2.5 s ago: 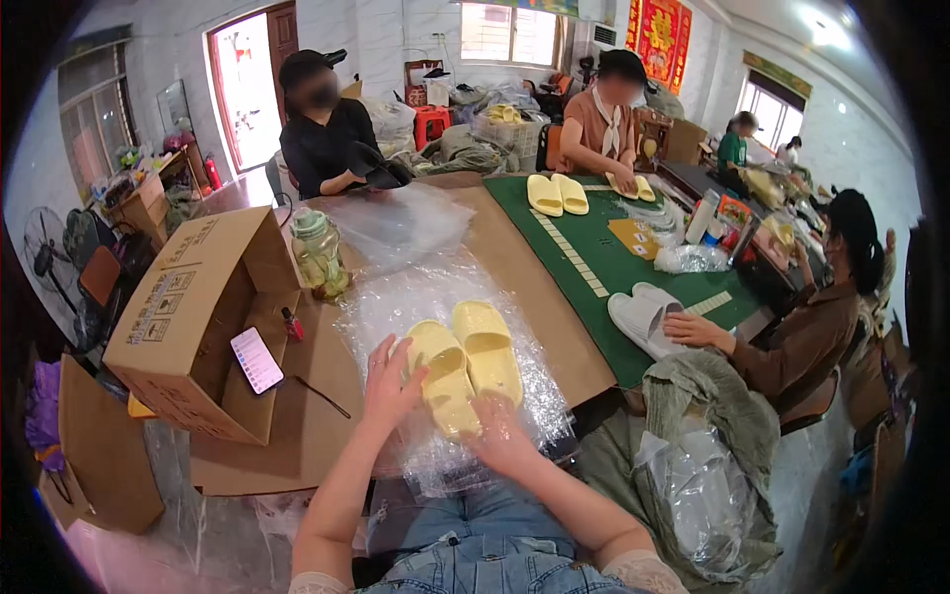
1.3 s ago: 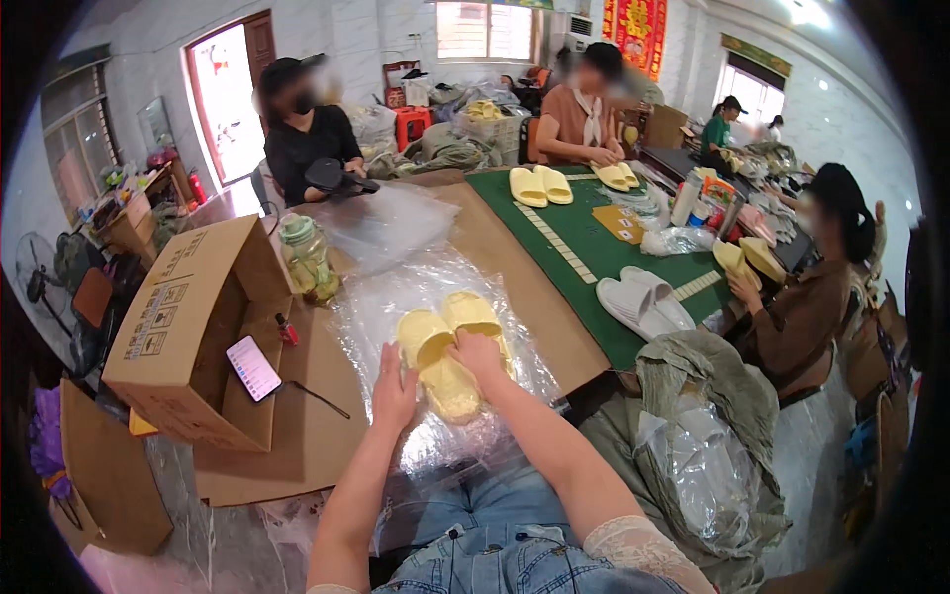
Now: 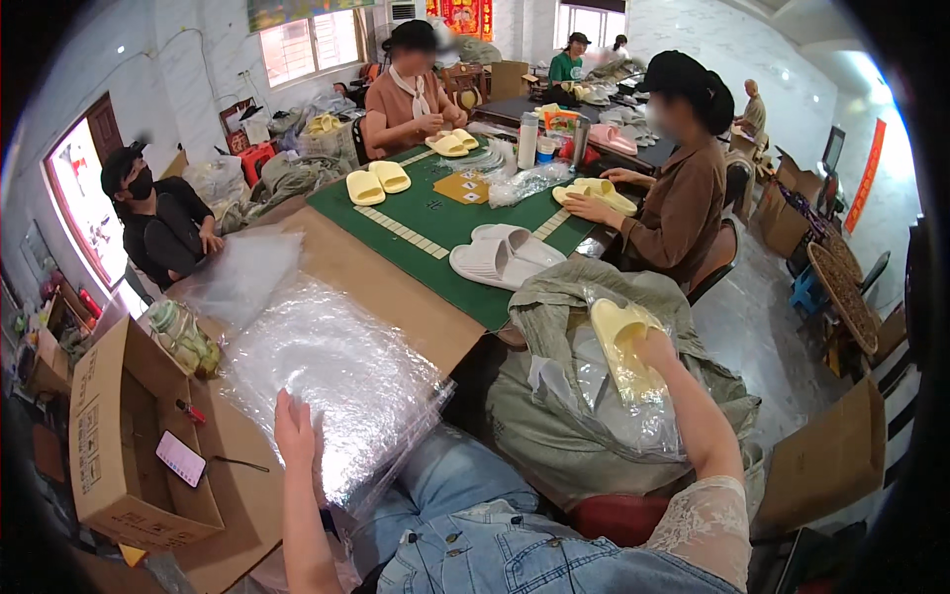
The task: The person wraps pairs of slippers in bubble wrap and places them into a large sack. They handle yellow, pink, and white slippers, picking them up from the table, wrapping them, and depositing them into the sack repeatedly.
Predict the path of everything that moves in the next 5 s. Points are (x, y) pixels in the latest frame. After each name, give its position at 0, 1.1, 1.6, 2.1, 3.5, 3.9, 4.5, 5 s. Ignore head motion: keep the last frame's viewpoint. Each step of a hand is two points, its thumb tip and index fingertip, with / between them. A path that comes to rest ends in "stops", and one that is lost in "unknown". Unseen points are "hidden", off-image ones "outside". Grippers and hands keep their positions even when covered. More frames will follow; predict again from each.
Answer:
pair of white slippers: (506, 258) (509, 260) (458, 301) (460, 301) (437, 292) (418, 382) (491, 370) (484, 375)
left hand: (304, 409)/(283, 391) (314, 414)/(286, 393) (314, 413)/(285, 394) (317, 411)/(289, 391) (320, 415)/(289, 392) (353, 422)/(327, 389) (347, 410)/(347, 405) (389, 430)/(365, 412)
right hand: (636, 339)/(644, 342) (509, 264)/(521, 252) (453, 293)/(467, 292) (453, 293)/(470, 288) (441, 281)/(447, 283) (429, 367)/(426, 359) (493, 363)/(484, 355) (490, 365)/(486, 352)

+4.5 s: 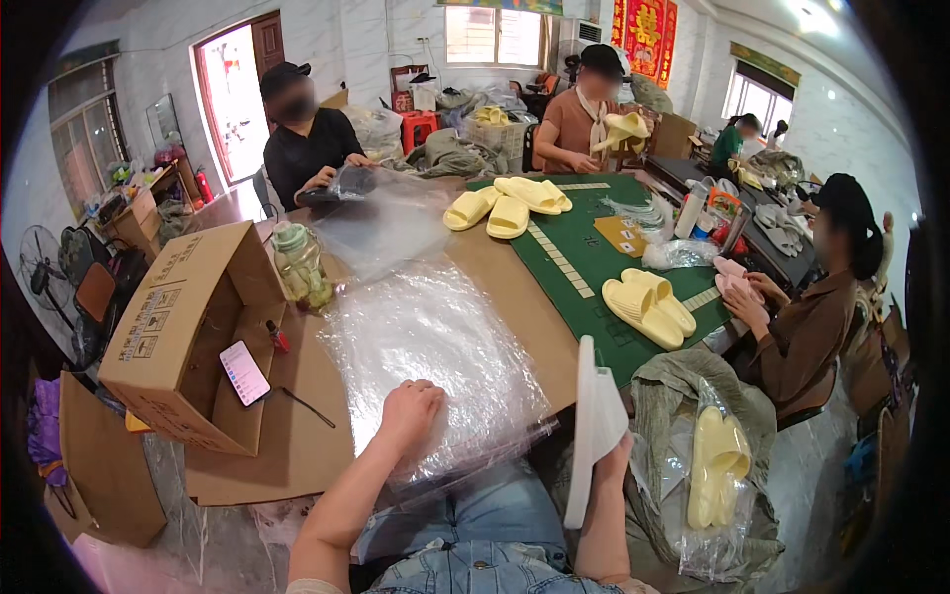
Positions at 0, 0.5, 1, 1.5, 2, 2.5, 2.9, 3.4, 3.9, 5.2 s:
pair of white slippers: (594, 425) (584, 426) (520, 451) (517, 454) (458, 363) (459, 376) (466, 383) (465, 378) (501, 421) (690, 439)
clear plastic bag: (433, 364) (439, 370) (421, 372) (435, 375) (450, 376) (461, 392) (461, 412) (467, 397) (508, 429) (689, 464)
left hand: (439, 403)/(441, 398) (474, 440)/(458, 413) (453, 416)/(452, 401) (471, 423)/(480, 400) (484, 462)/(498, 435) (424, 391)/(414, 360) (421, 391)/(413, 362) (420, 388)/(417, 365) (392, 378)/(393, 367) (403, 384)/(402, 375)
right hand: (599, 420)/(594, 408) (594, 420)/(595, 405) (546, 458)/(543, 440) (509, 448)/(526, 446) (456, 355)/(468, 357) (475, 420)/(473, 391) (509, 446)/(513, 448) (462, 369)/(477, 370) (508, 412)/(517, 408) (698, 420)/(703, 426)

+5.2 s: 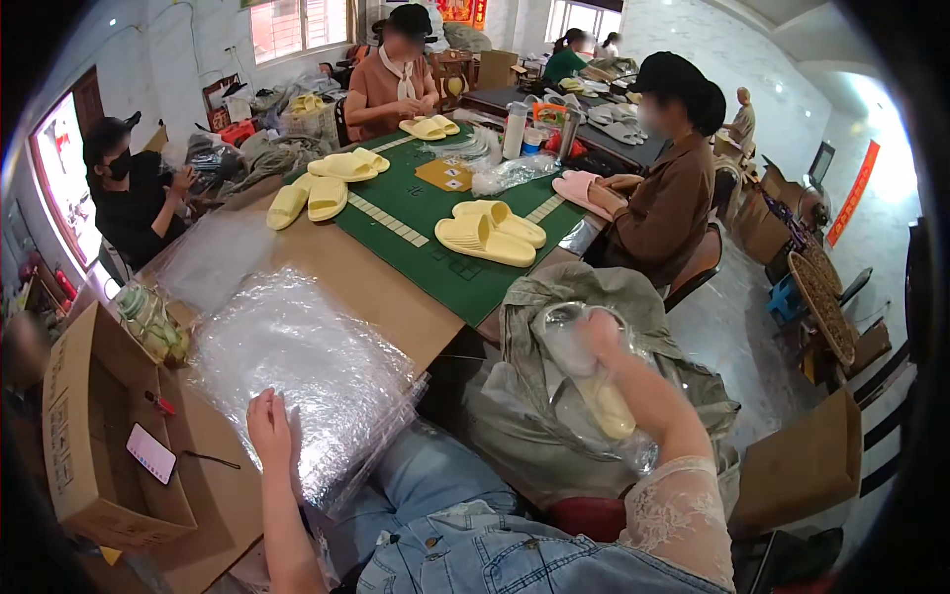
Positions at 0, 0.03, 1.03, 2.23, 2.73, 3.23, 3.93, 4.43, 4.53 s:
pair of white slippers: (579, 342) (565, 342) (585, 332) (591, 308) (559, 331) (569, 326) (584, 317) stops
pair of yellow slippers: (490, 233) (490, 233) (490, 233) (490, 233) (490, 233) (471, 241) (410, 314) (450, 317) (441, 343)
clear plastic bag: (589, 364) (576, 363) (592, 354) (600, 338) (567, 349) (580, 340) (597, 325) stops
large green woven sack: (597, 386) (597, 386) (597, 372) (589, 318) stops
left hand: (274, 403)/(271, 396) (271, 406)/(267, 398) (272, 408)/(268, 400) (281, 411)/(273, 400) (282, 411)/(275, 400) (292, 415)/(285, 406) (334, 433)/(308, 397) (337, 423)/(315, 393) (339, 418)/(313, 390)
right hand: (578, 321)/(586, 324) (570, 321)/(579, 325) (675, 268)/(679, 267) (592, 346)/(592, 310) (543, 317)/(533, 292) (490, 230)/(493, 223) (400, 307)/(413, 301) (460, 312)/(458, 297) (451, 335)/(445, 316)

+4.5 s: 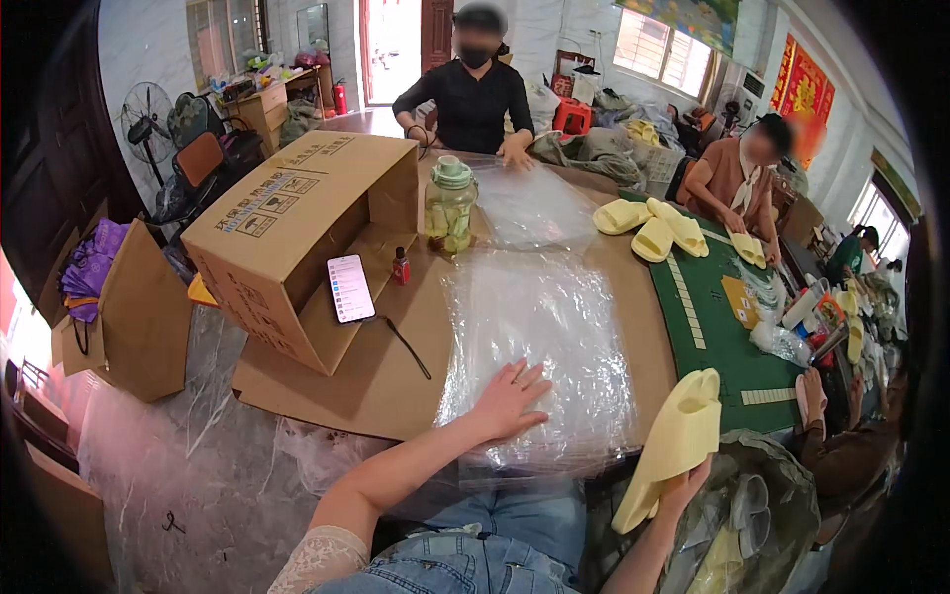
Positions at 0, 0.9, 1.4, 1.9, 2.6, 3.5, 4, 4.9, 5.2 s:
pair of yellow slippers: (674, 444) (610, 421) (607, 419) (607, 422) (608, 419) (629, 422) (632, 426) (628, 476) (614, 462)
left hand: (545, 419)/(547, 382) (503, 395)/(501, 362) (373, 300)/(336, 276) (371, 296)/(339, 279) (543, 426)/(559, 388) (540, 420)/(551, 386) (547, 450)/(561, 411) (551, 393)/(557, 387) (570, 399)/(575, 393)
right hand: (689, 446)/(694, 427) (614, 419)/(624, 414) (612, 418)/(622, 411) (607, 423)/(624, 412) (611, 422)/(623, 412) (635, 430)/(651, 416) (636, 437)/(656, 419) (645, 469)/(631, 453) (608, 469)/(619, 461)

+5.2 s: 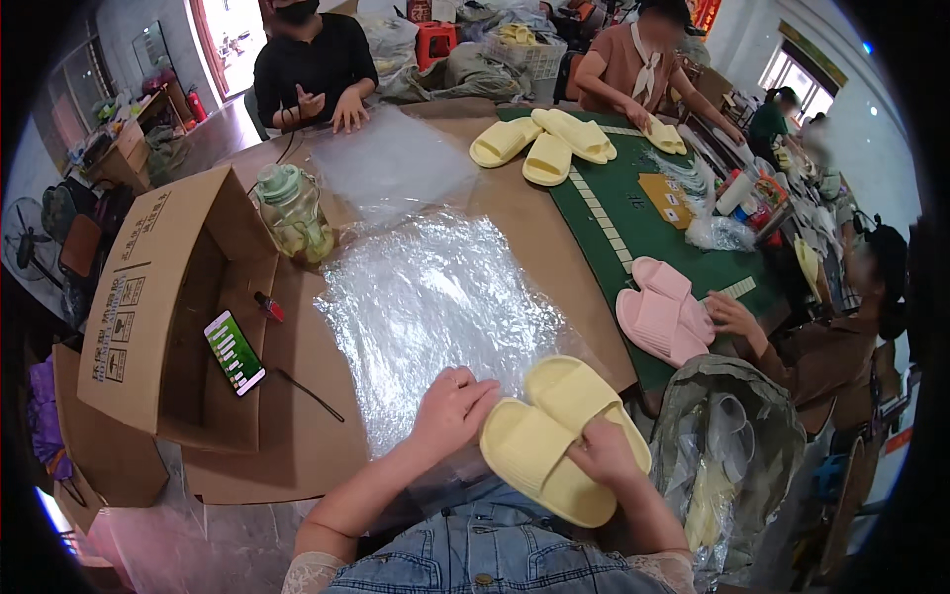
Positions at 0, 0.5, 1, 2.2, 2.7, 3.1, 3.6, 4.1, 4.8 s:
pair of yellow slippers: (564, 438) (487, 380) (473, 348) (559, 340) (759, 477) (732, 428) (747, 434) stops
pair of pink slippers: (665, 312) (665, 312) (665, 312) (665, 312) (665, 312) (665, 312) (661, 309) (649, 316) (481, 462)
clear plastic bag: (453, 342) (476, 352) (491, 366) (567, 338) (757, 494) (724, 453) (743, 454) stops
left hand: (491, 396)/(495, 386) (525, 449)/(535, 431) (466, 421)/(465, 378) (409, 365)/(387, 327) (405, 372)/(387, 332) (415, 372)/(391, 330) (429, 375)/(400, 334) (438, 370)/(402, 332) (440, 369)/(405, 330)
right hand: (560, 446)/(570, 430) (489, 395)/(502, 385) (486, 402)/(498, 365) (539, 354)/(549, 351) (766, 472)/(769, 480) (734, 429)/(740, 432) (687, 342)/(699, 319) (662, 312)/(662, 302) (487, 440)/(475, 426)

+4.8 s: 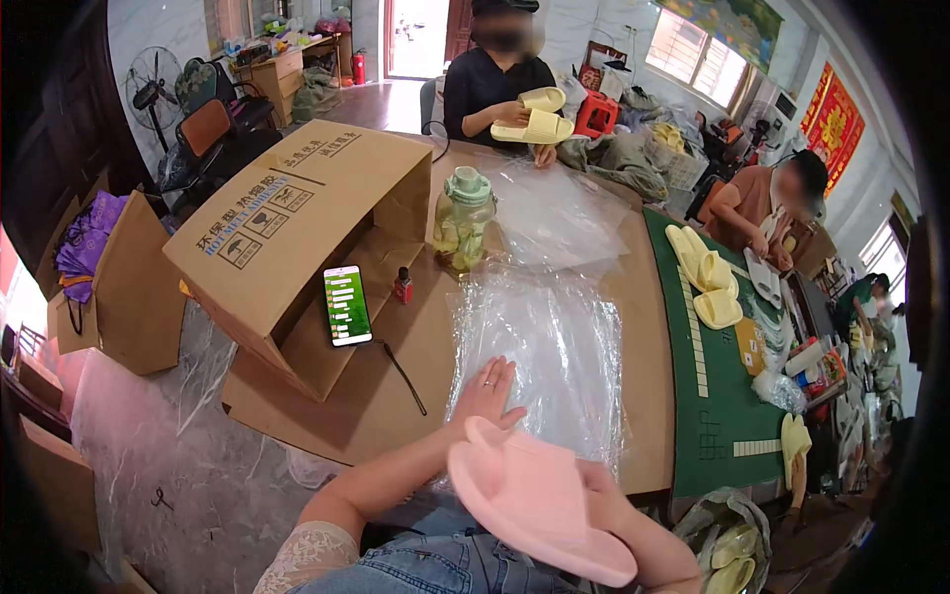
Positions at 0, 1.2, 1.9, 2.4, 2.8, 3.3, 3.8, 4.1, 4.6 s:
pair of pink slippers: (537, 499) (603, 406) (616, 419) (574, 514) (583, 489) (558, 397) (566, 402) (565, 397) (567, 405)
clear plastic bag: hidden (530, 384) (530, 389) (556, 387) (567, 398) (565, 405) (566, 418) stops
left hand: (522, 410)/(509, 363) (515, 411)/(506, 370) (526, 457)/(541, 435) (557, 425)/(563, 416) (573, 473)/(595, 453) (564, 509)/(594, 484) (520, 407)/(516, 361) (523, 410)/(516, 362) (516, 407)/(503, 355)
right hand: (554, 482)/(545, 468) (612, 397)/(618, 408) (624, 419)/(627, 424) (582, 526)/(582, 515) (578, 483)/(589, 489) (557, 394)/(565, 399) (593, 545)/(586, 540) (573, 410)/(589, 414) (570, 400)/(575, 406)

